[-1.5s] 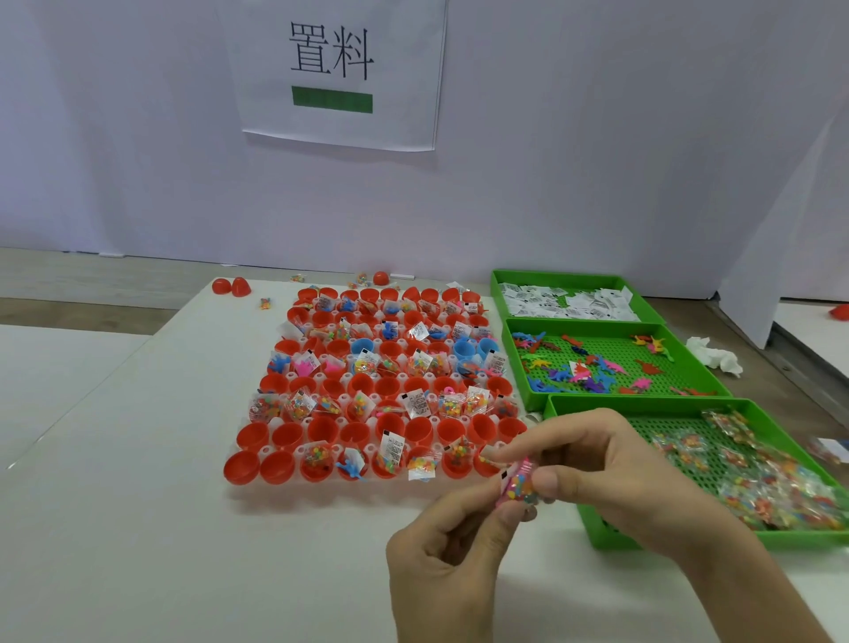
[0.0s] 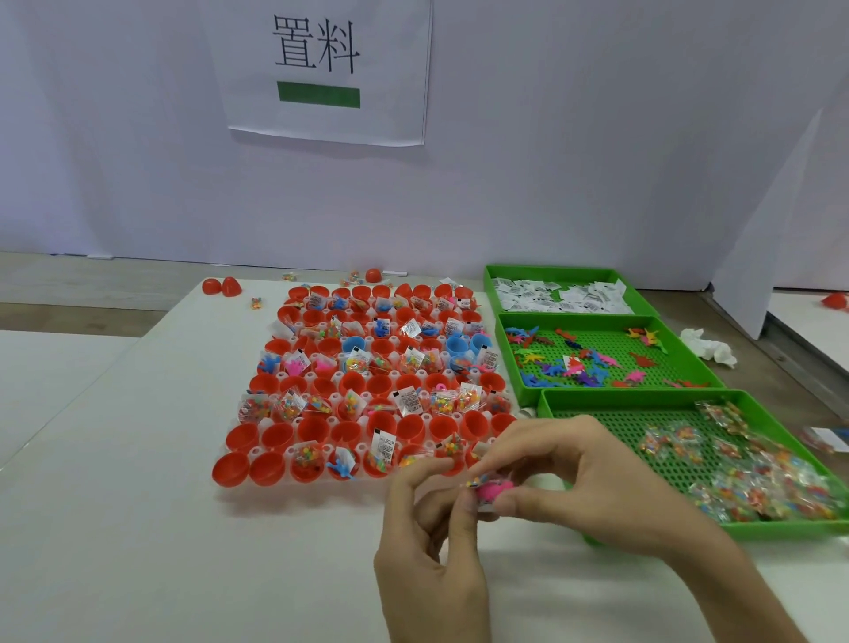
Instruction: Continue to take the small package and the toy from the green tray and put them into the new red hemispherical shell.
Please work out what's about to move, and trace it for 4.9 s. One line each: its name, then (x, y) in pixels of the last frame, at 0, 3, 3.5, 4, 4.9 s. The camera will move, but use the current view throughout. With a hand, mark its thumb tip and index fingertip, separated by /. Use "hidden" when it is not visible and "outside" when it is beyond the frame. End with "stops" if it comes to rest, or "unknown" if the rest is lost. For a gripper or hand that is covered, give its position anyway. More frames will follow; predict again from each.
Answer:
pink toy bundled with small packet: (491, 492) (270, 466) stops
small white printed slip: hidden hidden hidden (556, 279) (475, 492)
left hand: (475, 491)/(463, 465) (295, 510)/(280, 477) (356, 501)/(400, 499) (407, 480)/(412, 498) (490, 519)/(503, 504)
right hand: (486, 490)/(471, 468) (404, 289)/(393, 287) (536, 314)/(561, 306) (567, 272)/(560, 276) (524, 370)/(525, 376)

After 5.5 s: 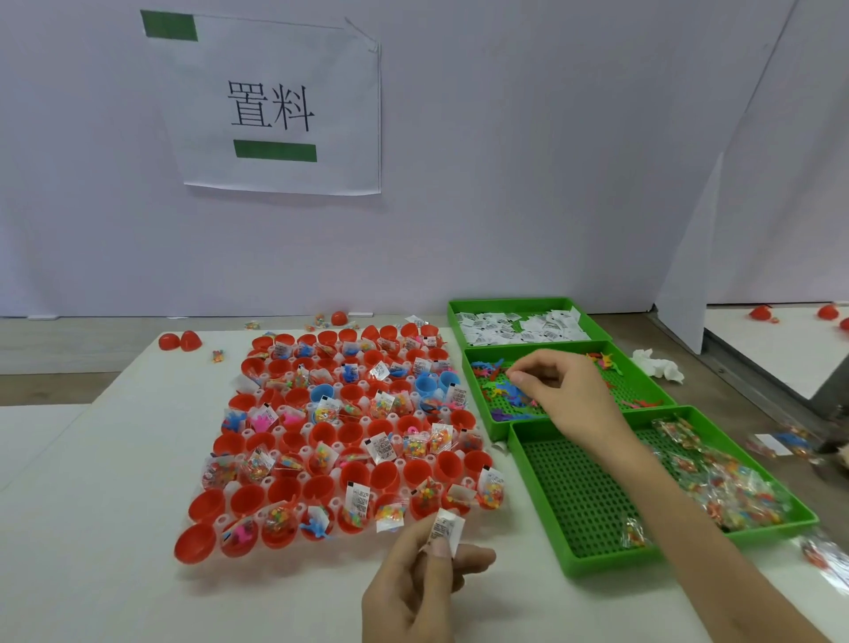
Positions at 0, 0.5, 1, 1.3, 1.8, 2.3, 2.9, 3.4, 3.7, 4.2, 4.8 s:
small white printed slip: (446, 532) (439, 530) (440, 544) (441, 539) (444, 537) (452, 534) (435, 537) (404, 526) (283, 534) hidden hidden
small blue plastic toy: (515, 395) (459, 506) (455, 537) (454, 530) (455, 531) (469, 531) (445, 527) (412, 514) (281, 510) (196, 513) (200, 519)
small clear packet of colorful beads: hidden hidden hidden hidden (634, 448) (438, 492) (432, 529) (399, 520) (266, 506) (188, 525) hidden
left hand: (440, 536)/(461, 515) (430, 532)/(452, 513) (450, 545)/(464, 516) (448, 546)/(468, 521) (447, 544)/(470, 523) (458, 550)/(441, 491) (466, 548)/(439, 525) (434, 546)/(424, 556) (322, 545)/(266, 547) (210, 537)/(145, 502) (202, 558)/(154, 515)
right hand: (510, 374)/(506, 376) (450, 484)/(451, 472) (440, 515)/(440, 504) (593, 464)/(596, 447) (617, 434)/(617, 443) (451, 485)/(442, 486) (441, 532)/(432, 518) (407, 519)/(385, 505) (284, 495)/(270, 490) (176, 511)/(171, 504) (169, 530)/(173, 518)

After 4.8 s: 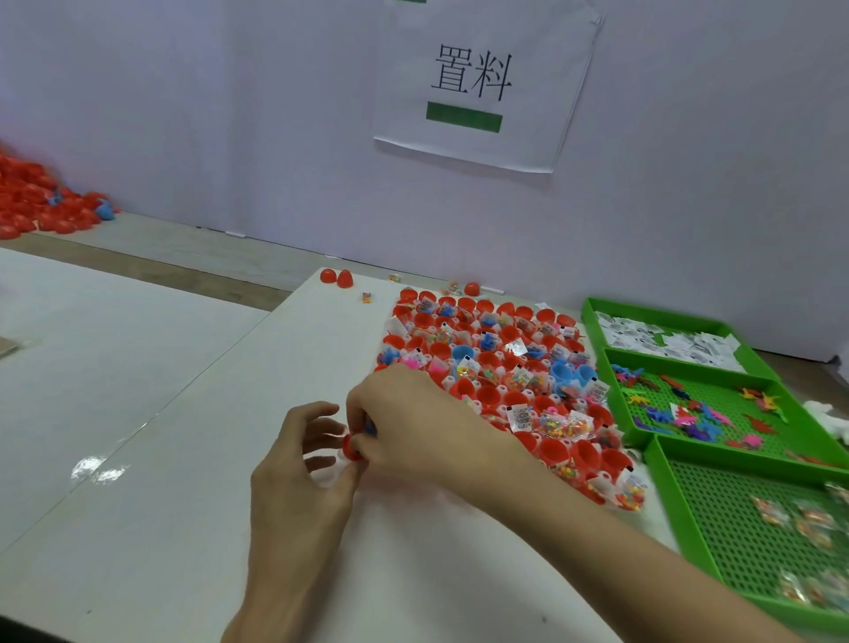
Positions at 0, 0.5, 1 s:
small blue plastic toy: (369, 428) (360, 441) (354, 441)
right hand: (348, 429)/(348, 421) (343, 441)/(345, 430) (340, 446)/(347, 419)

